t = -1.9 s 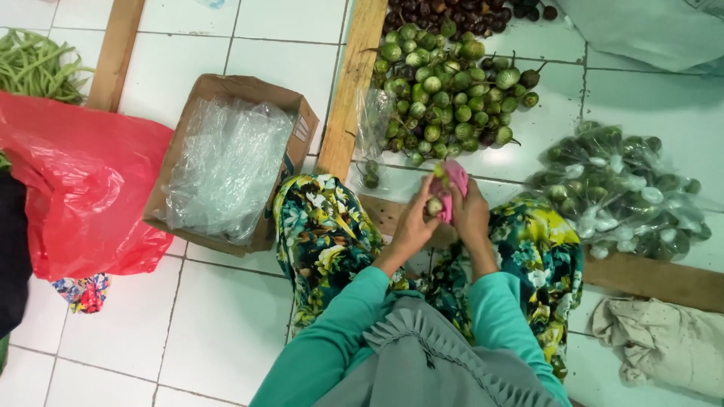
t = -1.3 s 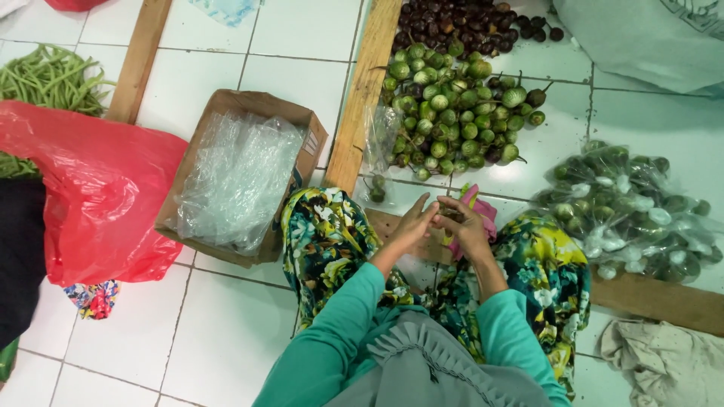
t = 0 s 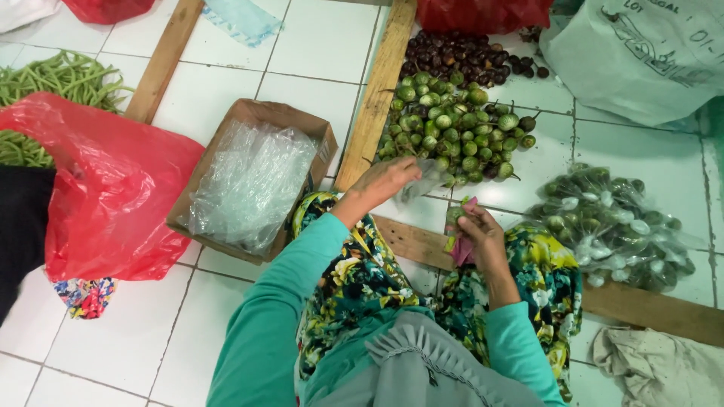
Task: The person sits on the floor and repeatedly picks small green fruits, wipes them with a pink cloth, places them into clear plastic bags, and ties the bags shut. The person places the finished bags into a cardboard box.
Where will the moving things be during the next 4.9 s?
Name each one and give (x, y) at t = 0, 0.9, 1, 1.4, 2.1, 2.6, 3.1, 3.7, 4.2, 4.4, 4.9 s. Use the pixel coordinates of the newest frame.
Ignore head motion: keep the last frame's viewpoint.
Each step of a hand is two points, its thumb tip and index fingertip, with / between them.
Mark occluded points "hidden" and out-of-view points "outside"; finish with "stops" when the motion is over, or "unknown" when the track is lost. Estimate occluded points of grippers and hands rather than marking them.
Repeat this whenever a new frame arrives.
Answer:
clear plastic bag: (416, 183) (417, 195) (416, 197) (420, 205) (429, 234) (428, 260) (433, 266) (415, 275) (408, 288) (414, 279) (399, 292)
small round green fruit: (455, 215) hidden hidden hidden hidden (423, 292) (421, 315) (394, 313) (394, 307) (395, 302) (398, 300)
small round green fruit: (402, 198) (408, 212) (406, 213) (415, 221) hidden hidden hidden hidden hidden hidden hidden
left hand: (414, 177)/(413, 175) (419, 193)/(416, 193) (416, 191)/(411, 190) (415, 193)/(414, 191) (452, 246)/(446, 232) (444, 274)/(448, 282) (444, 285)/(447, 299) (435, 283)/(429, 292) (435, 281)/(418, 293) (431, 275)/(419, 287) (430, 273)/(425, 293)
right hand: (459, 219)/(463, 206) (430, 193)/(430, 181) (429, 198)/(428, 188) (431, 202)/(433, 198) (426, 210)/(430, 211) (462, 236)/(452, 231) (450, 259)/(468, 194) (469, 246)/(471, 224) (480, 255)/(477, 250) (487, 253)/(485, 226) (450, 300)/(436, 288)

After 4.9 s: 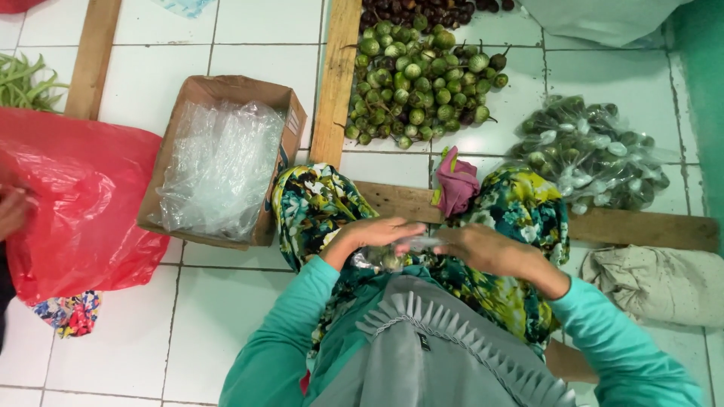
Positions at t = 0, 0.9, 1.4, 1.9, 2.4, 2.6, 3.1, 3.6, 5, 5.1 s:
clear plastic bag: (390, 253) (414, 222) (417, 224) (413, 222) (420, 220) (430, 221) (503, 211) (621, 198) hidden hidden
small round green fruit: (390, 261) hidden hidden hidden hidden hidden hidden (613, 207) hidden hidden
left hand: (419, 229)/(417, 249) (411, 198)/(412, 194) (422, 208)/(419, 204) (416, 203)/(415, 201) (424, 207)/(428, 197) (436, 204)/(441, 194) (512, 193)/(517, 183) (621, 184)/(639, 173) (356, 166)/(363, 153) (305, 174)/(308, 159)
right hand: (442, 252)/(426, 242) (411, 209)/(413, 202) (422, 202)/(421, 200) (422, 208)/(423, 190) (426, 205)/(427, 195) (442, 198)/(445, 194) (522, 192)/(521, 198) (636, 199)/(635, 190) (383, 157)/(370, 146) (340, 162)/(327, 156)

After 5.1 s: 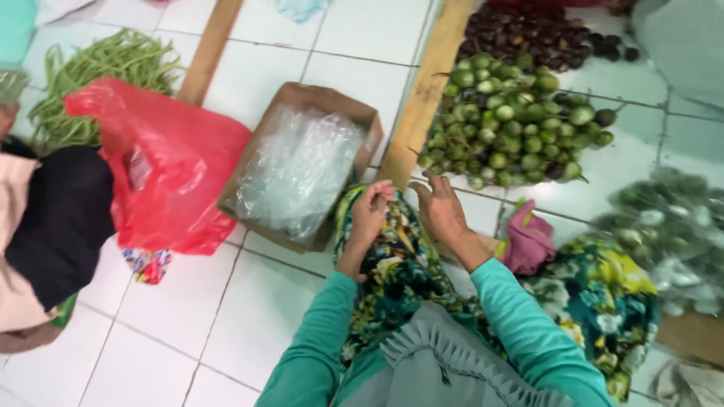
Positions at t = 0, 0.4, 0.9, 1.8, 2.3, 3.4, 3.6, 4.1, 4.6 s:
pink cloth: (526, 240) (526, 240) (526, 240) (526, 240) (526, 240) (526, 240) (526, 240) (523, 230) (543, 221)
clear plastic bag: hidden hidden hidden hidden (341, 175) (452, 238) (451, 224) hidden hidden
left hand: (382, 195)/(389, 182) (308, 210)/(298, 198) (306, 211)/(308, 203) (311, 215)/(316, 209) (307, 208)/(276, 194) (448, 165)/(450, 161) (455, 163)/(462, 154) (451, 156)/(457, 143) (482, 208)/(472, 188)
right hand: (421, 194)/(410, 186) (322, 209)/(320, 202) (331, 204)/(338, 207) (325, 204)/(328, 193) (341, 168)/(339, 168) (458, 260)/(465, 258) (471, 251)/(473, 239) (509, 246)/(508, 229) (546, 218)/(556, 204)

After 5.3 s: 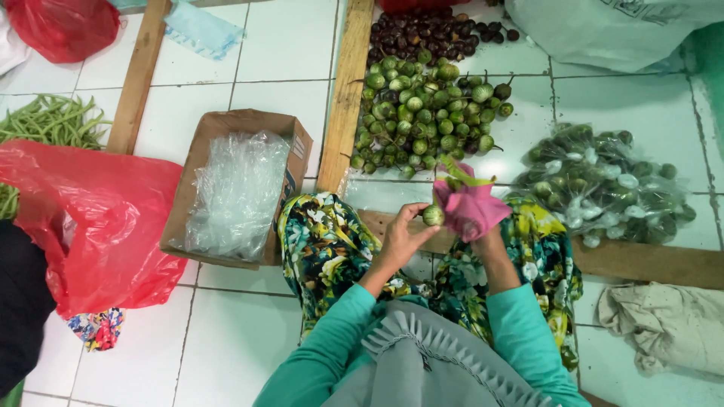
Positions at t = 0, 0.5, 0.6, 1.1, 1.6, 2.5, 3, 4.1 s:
pink cloth: (469, 205) (438, 220) (452, 215) (421, 228) (427, 228) (499, 201) (437, 217) (434, 213)
small round green fruit: (432, 215) (422, 227) (430, 223) hidden hidden (402, 216) hidden hidden
left hand: (437, 232)/(423, 208) (432, 242)/(429, 214) (438, 240)/(425, 214) (428, 241)/(420, 220) (432, 242)/(420, 238) (402, 210)/(400, 209) (424, 222)/(431, 228) (435, 226)/(433, 230)
right hand: (426, 207)/(436, 195) (444, 204)/(445, 218) (462, 197)/(455, 213) (424, 223)/(431, 221) (427, 228)/(435, 224) (464, 203)/(468, 190) (426, 207)/(433, 217) (437, 206)/(440, 205)

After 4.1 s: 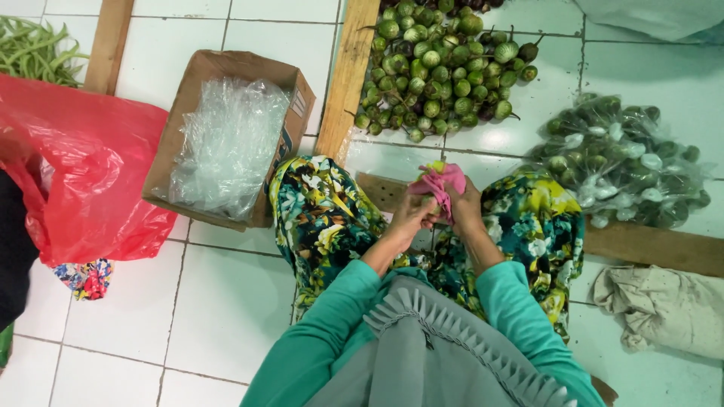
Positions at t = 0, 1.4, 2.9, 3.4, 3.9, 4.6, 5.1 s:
pink cloth: (440, 184) (421, 184) (457, 160) stops
clear plastic bag: hidden hidden (394, 183) (392, 187) (404, 194) (407, 193) (419, 191)
small round green fruit: hidden (418, 201) (466, 179) (464, 174) (442, 191) (423, 196) (429, 197)
left hand: (439, 199)/(436, 202) (429, 204)/(417, 192) (431, 192)/(432, 191) (417, 189)/(415, 188) (415, 196)/(413, 192) stops
right hand: (443, 178)/(446, 176) (432, 188)/(436, 179) (477, 167)/(469, 165) (481, 173)/(478, 164) (451, 189)/(448, 191) (430, 200)/(424, 193) (450, 196)/(445, 180)

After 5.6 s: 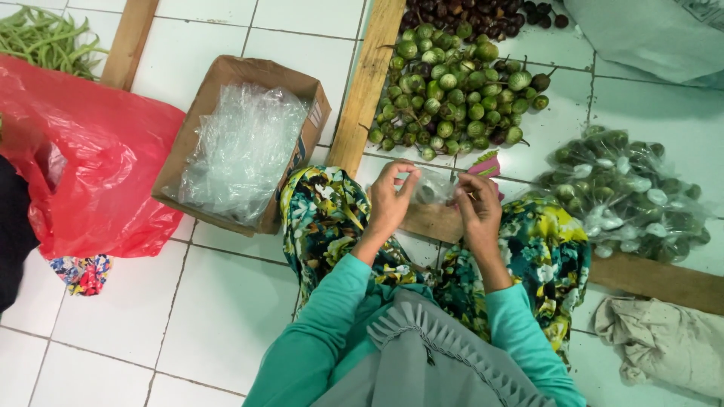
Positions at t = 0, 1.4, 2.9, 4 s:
pink cloth: (484, 172) (487, 153) (485, 186) (483, 196)
clear plastic bag: (428, 187) (384, 147) stops
small round green fruit: (425, 194) hidden (406, 169) (406, 169)
small round green fruit: hidden (426, 110) (466, 185) (471, 192)
left hand: (419, 173)/(416, 171) (438, 118)/(430, 113) (475, 191)/(470, 175) (477, 200)/(468, 165)
right hand: (460, 189)/(462, 172) (498, 161)/(494, 161) (489, 171)/(496, 162) (488, 175)/(486, 173)

